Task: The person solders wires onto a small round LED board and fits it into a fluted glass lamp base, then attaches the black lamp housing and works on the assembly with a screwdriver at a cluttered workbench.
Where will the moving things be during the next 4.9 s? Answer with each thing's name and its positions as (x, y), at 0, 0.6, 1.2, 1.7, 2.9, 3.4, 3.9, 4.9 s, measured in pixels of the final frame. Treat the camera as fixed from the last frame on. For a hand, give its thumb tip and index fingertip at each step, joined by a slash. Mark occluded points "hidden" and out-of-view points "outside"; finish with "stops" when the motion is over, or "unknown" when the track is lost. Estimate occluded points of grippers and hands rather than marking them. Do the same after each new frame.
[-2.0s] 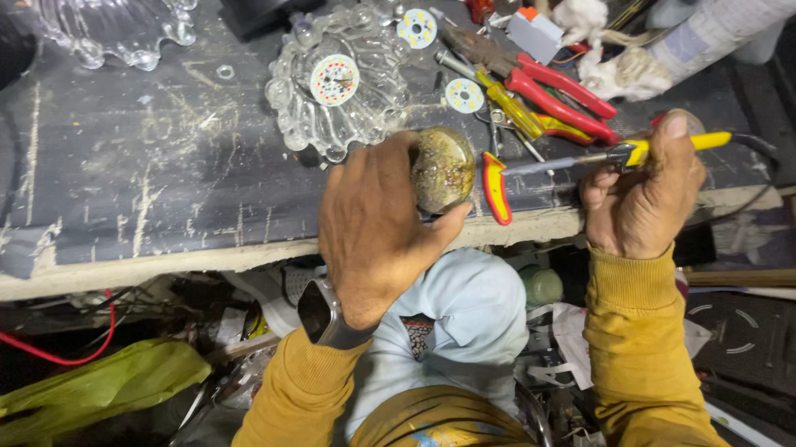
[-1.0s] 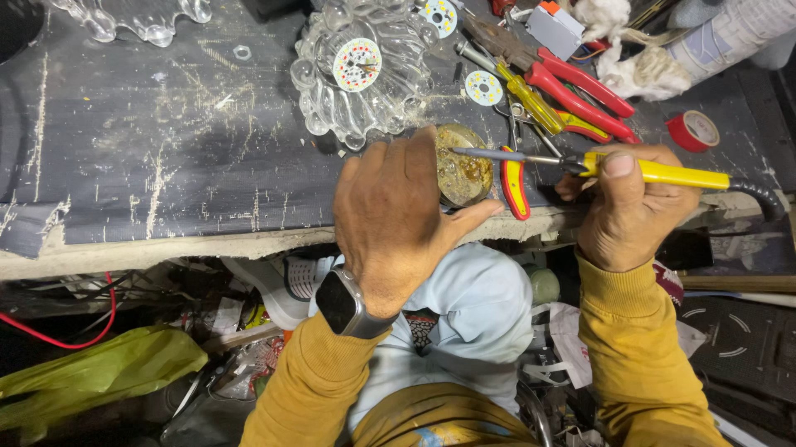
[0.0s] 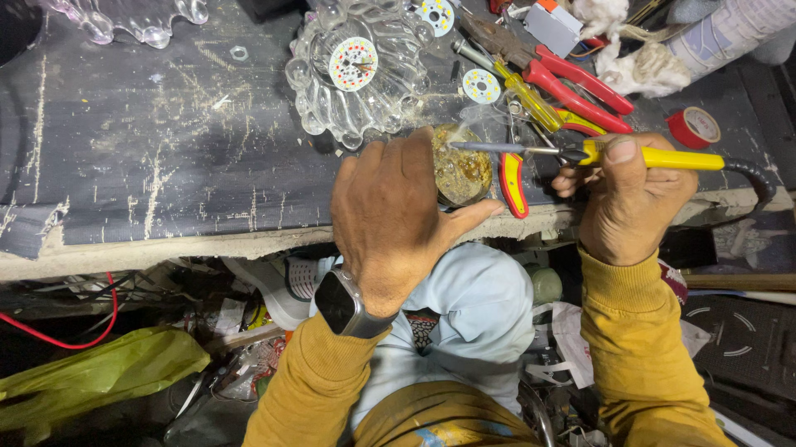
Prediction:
yellow soldering iron: (592, 153) (623, 135) (530, 68) (514, 63) (505, 65) stops
left hand: (506, 214)/(425, 134) (501, 227)/(413, 130) (277, 156)/(205, 129) (289, 155)/(223, 118) (287, 155)/(223, 118) (289, 154)/(222, 116) (286, 155)/(224, 116) (286, 157)/(222, 124)
right hand: (626, 143)/(599, 156) (678, 123)/(633, 145) (574, 46)/(553, 89) (555, 43)/(537, 92) (541, 55)/(522, 71) (540, 56)/(523, 86) (541, 54)/(527, 75) (539, 56)/(521, 69)

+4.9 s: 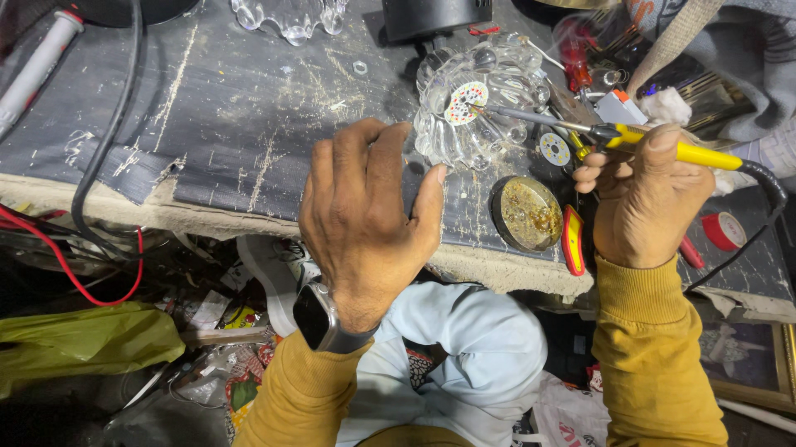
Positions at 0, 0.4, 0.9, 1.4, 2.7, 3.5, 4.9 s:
yellow soldering iron: (622, 137) (700, 187) (758, 255) (705, 242) (682, 230) (670, 147) (623, 127)
left hand: (439, 170)/(401, 127) (450, 169)/(419, 140) (569, 272)/(591, 168) (586, 272)/(572, 156) (578, 272)/(562, 148) (389, 148)/(353, 131) (351, 137)/(321, 121)
right hand: (666, 139)/(632, 145) (770, 212)/(696, 203) outside/(765, 264) (755, 244)/(713, 245) (732, 224)/(689, 235) (727, 135)/(678, 150) (667, 123)/(636, 145)

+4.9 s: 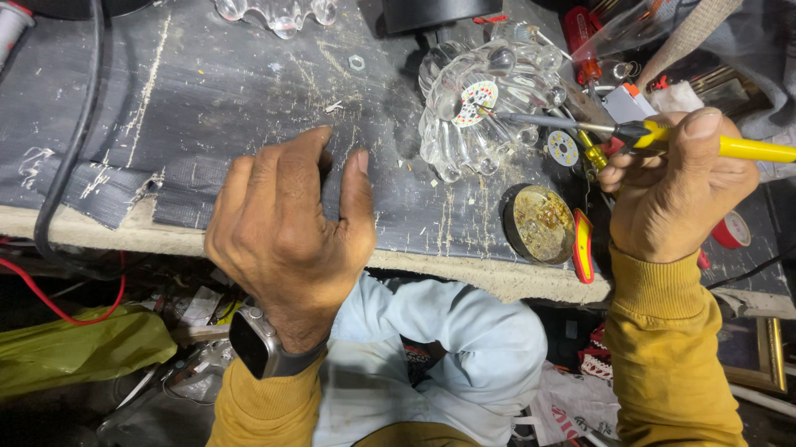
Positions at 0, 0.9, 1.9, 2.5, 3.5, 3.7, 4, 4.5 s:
right hand: (702, 134)/(661, 154) (701, 137)/(657, 156) (701, 136)/(661, 163) (699, 138)/(661, 163) (704, 146)/(654, 159) (702, 145)/(656, 155) (700, 146)/(654, 154) (711, 151)/(662, 159)

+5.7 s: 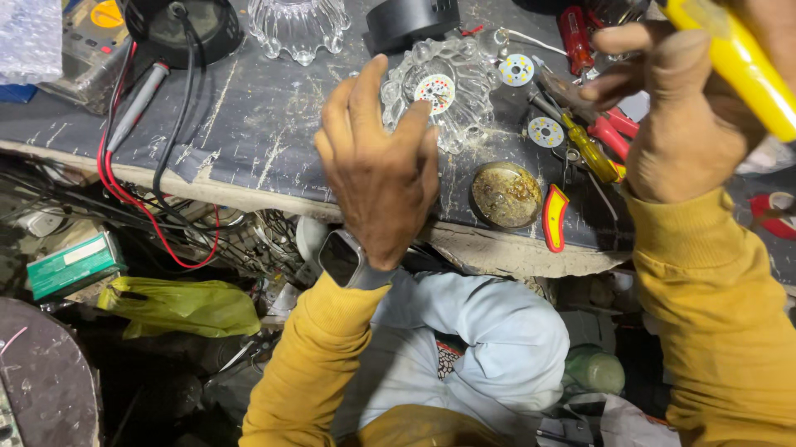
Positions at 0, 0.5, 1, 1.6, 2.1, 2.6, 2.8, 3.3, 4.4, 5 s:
yellow soldering iron: (709, 27) (587, 67) (576, 71) (577, 75) (574, 79) (566, 55) (540, 51) (543, 57) (553, 54) (561, 63)
fluted glass lamp shade on black housing: (440, 96) (440, 96) (450, 95) (448, 94) (448, 93) (447, 91) (448, 89) (448, 90) (453, 90) (462, 93)
left hand: (433, 136)/(424, 103) (441, 122)/(432, 83) (437, 99)/(455, 61) (441, 106)/(445, 80) (437, 111)/(458, 73) (436, 98)/(459, 68) (433, 112)/(453, 75) (440, 107)/(453, 83) (452, 106)/(453, 90) (444, 107)/(453, 92)
right hand: (680, 52)/(692, 3) (534, 82)/(581, 19) (511, 105)/(568, 25) (512, 104)/(569, 25) (512, 107)/(564, 31) (507, 86)/outside (488, 83)/outside (487, 83)/outside (512, 83)/(548, 4) (511, 97)/(567, 17)

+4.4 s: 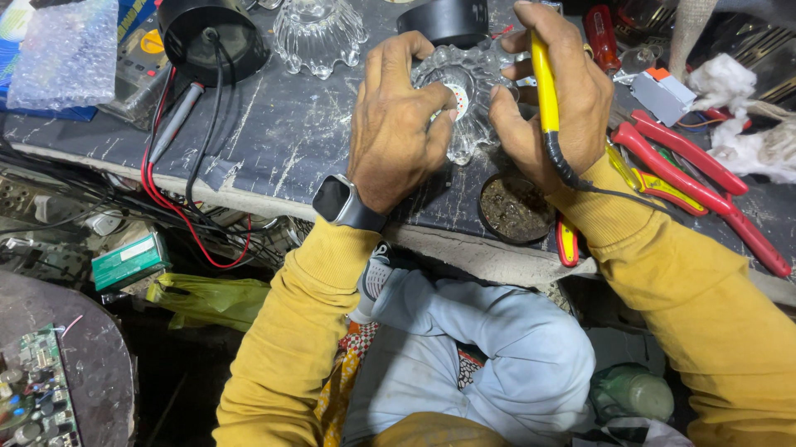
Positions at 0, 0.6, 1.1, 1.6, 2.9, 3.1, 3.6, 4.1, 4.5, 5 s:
yellow soldering iron: (542, 65) (553, 72) (538, 52) (533, 66) (539, 67) (538, 68) (536, 68) (537, 68) (630, 86) (582, 189)
left hand: (447, 118)/(448, 102) (439, 119)/(449, 104) (449, 114)/(453, 104) (451, 112)/(450, 106) (451, 119)/(449, 100) (453, 117)/(450, 97) (454, 114)/(449, 99) (459, 112)/(445, 103) (462, 103)/(446, 100) (445, 99)/(434, 97)
right hand: (505, 94)/(530, 15) (506, 107)/(554, 27) (478, 95)/(538, 2) (485, 107)/(539, 17) (491, 109)/(547, 17) (489, 110)/(543, 18) (489, 110)/(540, 22) (490, 108)/(543, 17) (563, 113)/(631, 32) (567, 181)/(583, 143)

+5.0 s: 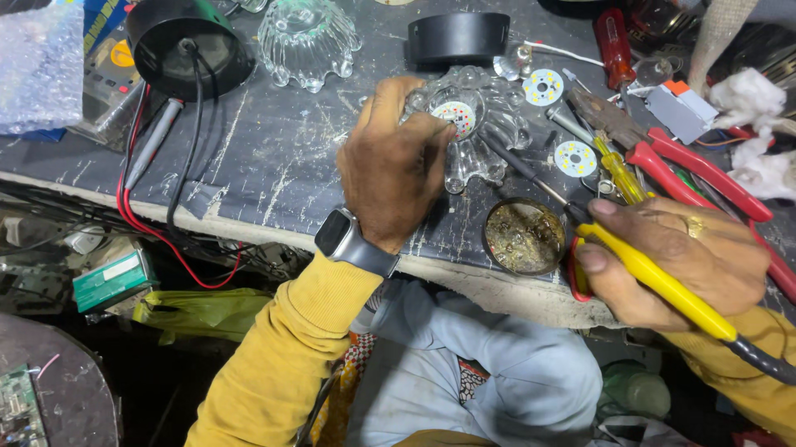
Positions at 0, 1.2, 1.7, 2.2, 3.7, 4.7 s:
yellow soldering iron: (612, 246) (568, 198) (580, 179) (574, 190) (602, 213) (548, 114)
left hand: (452, 132)/(440, 131) (441, 134)/(429, 133) (443, 135)/(428, 136) (447, 135)/(433, 134) (455, 134)/(444, 131) (440, 149)/(437, 129)
right hand: (592, 234)/(614, 196) (550, 207)/(559, 162) (577, 196)/(566, 157) (570, 199)/(567, 162) (590, 232)/(604, 180) (482, 138)/(551, 53)

